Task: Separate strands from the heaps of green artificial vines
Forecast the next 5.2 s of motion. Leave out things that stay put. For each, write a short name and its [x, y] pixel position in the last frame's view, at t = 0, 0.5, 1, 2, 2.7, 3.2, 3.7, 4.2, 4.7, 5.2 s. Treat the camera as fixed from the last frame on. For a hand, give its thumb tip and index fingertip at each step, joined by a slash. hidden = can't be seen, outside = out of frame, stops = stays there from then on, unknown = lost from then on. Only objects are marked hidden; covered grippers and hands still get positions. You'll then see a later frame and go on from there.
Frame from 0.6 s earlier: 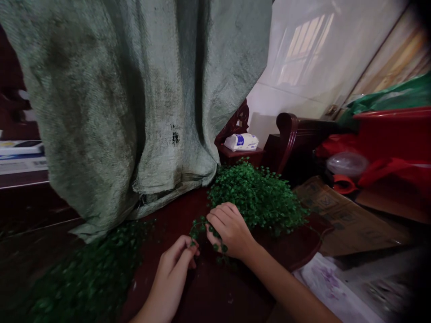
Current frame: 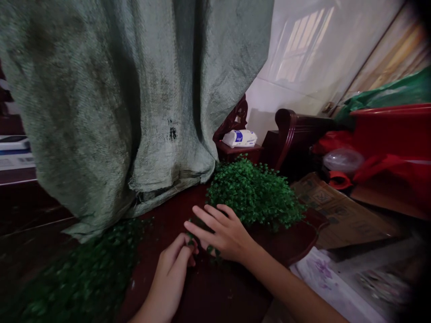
small green artificial vine sprig: [205, 246] [202, 252] [207, 255] [209, 256] [209, 257] [209, 257] [209, 259] [209, 259] stops
left hand: [192, 245]/[197, 256] [194, 246]/[198, 260] [196, 244]/[197, 258] [194, 237]/[194, 245] [195, 239]/[195, 248] [192, 242]/[195, 245] [195, 245]/[195, 248] [194, 245]/[195, 244] [195, 243]/[198, 246] [195, 246]/[197, 254]
right hand: [201, 238]/[186, 226] [197, 241]/[193, 233] [199, 243]/[206, 245] [195, 242]/[199, 245] [202, 243]/[206, 249] [199, 243]/[201, 246] [199, 246]/[205, 250] [198, 251]/[202, 250] [201, 248]/[205, 252] [202, 247]/[208, 252]

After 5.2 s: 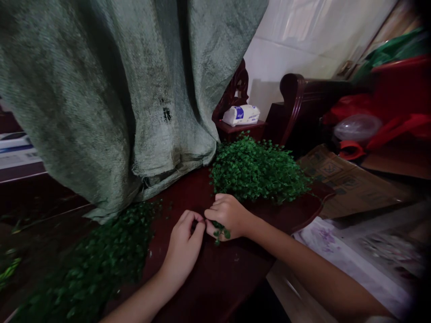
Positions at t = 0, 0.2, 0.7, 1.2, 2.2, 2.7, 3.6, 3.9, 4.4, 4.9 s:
small green artificial vine sprig: [218, 230] [219, 229] [218, 229] [216, 231] [210, 226] [214, 229] [217, 228] [217, 228] [209, 218] [203, 216]
left hand: [202, 221]/[204, 227] [201, 221]/[202, 233] [203, 220]/[200, 235] [200, 219]/[198, 233] [199, 218]/[197, 232] [199, 213]/[200, 224] [213, 243]/[214, 243] [218, 236]/[212, 242] [210, 218]/[208, 232] [203, 215]/[204, 222]
right hand: [208, 221]/[214, 225] [207, 222]/[215, 225] [205, 219]/[215, 222] [205, 217]/[214, 223] [210, 204]/[216, 214] [206, 216]/[211, 219] [206, 223]/[209, 218] [206, 222]/[209, 218] [206, 218]/[208, 215] [203, 217]/[202, 216]

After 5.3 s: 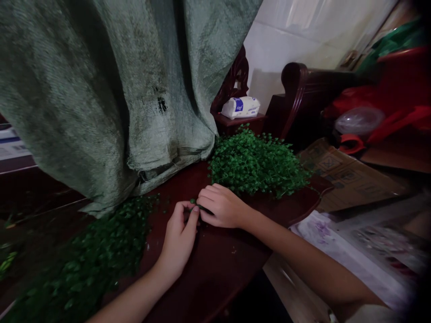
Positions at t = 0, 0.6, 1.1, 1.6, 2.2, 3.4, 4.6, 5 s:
small green artificial vine sprig: [198, 207] [198, 202] [198, 201] [200, 204] [203, 211] [203, 213] [204, 209] [208, 210]
left hand: [197, 207]/[196, 210] [199, 212]/[196, 209] [197, 207]/[197, 211] [199, 209]/[198, 213] [200, 210]/[201, 215] [197, 213]/[196, 219] [198, 209]/[197, 206] [200, 210]/[199, 210]
right hand: [199, 210]/[201, 210] [205, 200]/[193, 194] [204, 205]/[196, 199] [201, 208]/[194, 201] [204, 211]/[194, 206] [199, 217]/[201, 219] [202, 216]/[203, 211] [208, 211]/[212, 216]

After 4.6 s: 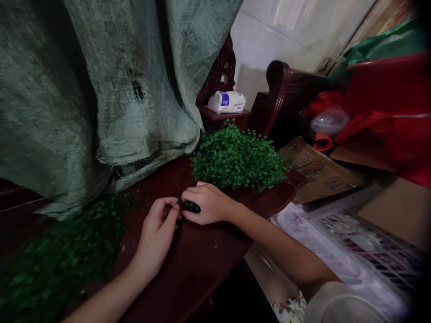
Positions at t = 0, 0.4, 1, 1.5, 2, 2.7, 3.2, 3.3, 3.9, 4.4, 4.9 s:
small green artificial vine sprig: [187, 205] [191, 206] [194, 208] [192, 203] [196, 203] [192, 208] [189, 207] [189, 207] [182, 204] [185, 205] [189, 204]
left hand: [179, 205]/[179, 202] [182, 206]/[181, 206] [186, 209]/[184, 210] [184, 208]/[188, 206] [187, 208]/[189, 209] [182, 205]/[184, 211] [182, 204]/[183, 211] [181, 205]/[183, 213] [179, 206]/[180, 213] [180, 205]/[182, 212] [172, 201]/[172, 199]
right hand: [184, 212]/[186, 207] [191, 207]/[195, 212] [196, 211]/[187, 207] [189, 205]/[186, 202] [188, 210]/[192, 209] [189, 209]/[192, 214] [188, 209]/[191, 213] [188, 209]/[192, 214] [185, 208]/[184, 211] [186, 207]/[186, 208] [184, 210]/[187, 208]

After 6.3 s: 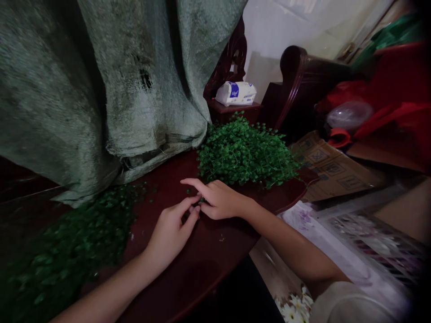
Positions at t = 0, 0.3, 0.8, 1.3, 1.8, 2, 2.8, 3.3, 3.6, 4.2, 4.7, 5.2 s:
left hand: [199, 208]/[203, 200] [198, 206]/[199, 207] [190, 198]/[191, 207] [191, 200]/[192, 201] [192, 201]/[193, 200] [192, 201]/[193, 200] [189, 201]/[190, 200] [188, 200]/[187, 202] [188, 200]/[190, 203] [195, 202]/[195, 208] [195, 204]/[195, 211] [192, 204]/[193, 212]
right hand: [203, 202]/[182, 182] [202, 206]/[182, 191] [194, 203]/[197, 208] [195, 202]/[203, 208] [195, 202]/[203, 208] [195, 202]/[202, 208] [193, 201]/[191, 203] [194, 203]/[191, 197] [196, 197]/[191, 196] [199, 200]/[198, 202] [198, 202]/[200, 205] [197, 203]/[199, 206]

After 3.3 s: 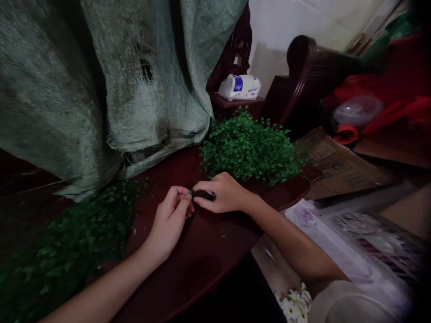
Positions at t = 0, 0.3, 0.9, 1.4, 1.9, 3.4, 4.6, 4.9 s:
left hand: [190, 196]/[190, 198] [190, 195]/[192, 199] [198, 198]/[198, 204] [197, 200]/[197, 207] [194, 200]/[195, 208] [190, 197]/[192, 199] [196, 201]/[197, 204] [193, 201]/[196, 206]
right hand: [196, 199]/[193, 193] [198, 193]/[194, 192] [201, 196]/[201, 198] [200, 198]/[203, 201] [199, 199]/[201, 202] [197, 193]/[194, 196] [197, 196]/[196, 198] [200, 199]/[194, 201]

